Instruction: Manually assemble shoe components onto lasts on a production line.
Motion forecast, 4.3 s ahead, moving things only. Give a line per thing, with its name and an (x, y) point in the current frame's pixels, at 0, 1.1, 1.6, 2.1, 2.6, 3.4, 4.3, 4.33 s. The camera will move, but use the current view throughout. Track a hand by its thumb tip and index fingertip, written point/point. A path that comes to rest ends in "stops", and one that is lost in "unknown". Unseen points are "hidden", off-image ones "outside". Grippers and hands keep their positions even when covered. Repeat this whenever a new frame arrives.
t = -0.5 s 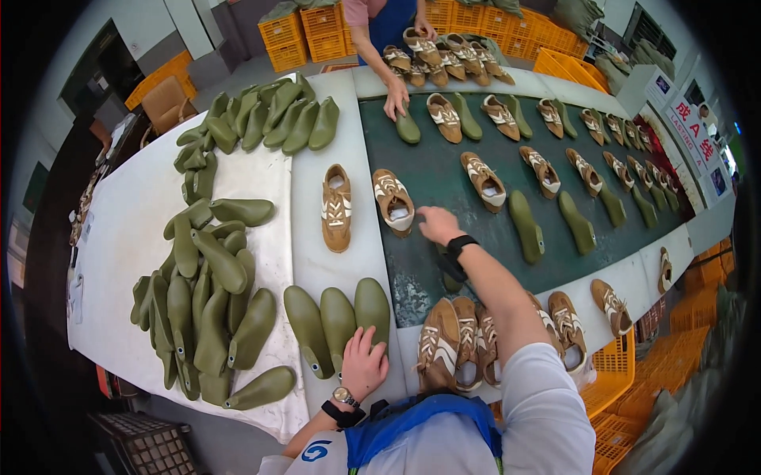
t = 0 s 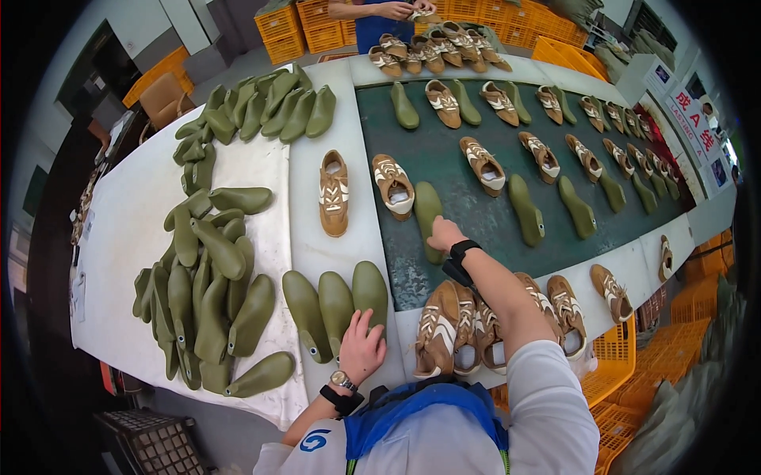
green plastic shoe last: (429, 218) (449, 296) stops
brown and white sneaker upper: (333, 192) (396, 243) (443, 315) (443, 355) (449, 352) (394, 331) stops
brown and white sneaker upper: (436, 329) (436, 329) (436, 329) (436, 329) (436, 329) (436, 329) (442, 315) (444, 315)
left hand: (381, 340)/(380, 328) (350, 258)/(353, 228) (436, 338)/(420, 310) (423, 363)/(424, 353) (400, 350)/(404, 334) (373, 331)/(383, 332) (410, 348)/(401, 328) (417, 348)/(402, 324)
right hand: (432, 240)/(439, 229) (462, 251)/(448, 226) (463, 319)/(477, 314) (461, 362)/(452, 352) (462, 374)/(454, 381) (460, 342)/(458, 308) (434, 377)/(435, 365) (433, 379)/(436, 367)

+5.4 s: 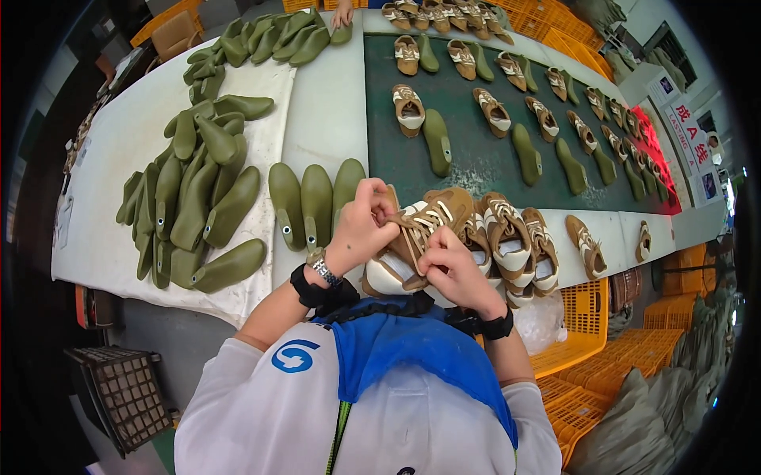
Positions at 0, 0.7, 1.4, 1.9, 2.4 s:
brown and white sneaker upper: (419, 237) (426, 236) (421, 253) (431, 239) (407, 231)
left hand: (394, 223)/(389, 195) (408, 243)/(418, 234) (398, 251)/(405, 245) (405, 248)/(410, 241) (394, 237)/(398, 219)
right hand: (430, 267)/(427, 266) (439, 244)/(445, 219) (602, 460)/(632, 469) (428, 266)/(433, 231) (411, 243)/(407, 224)

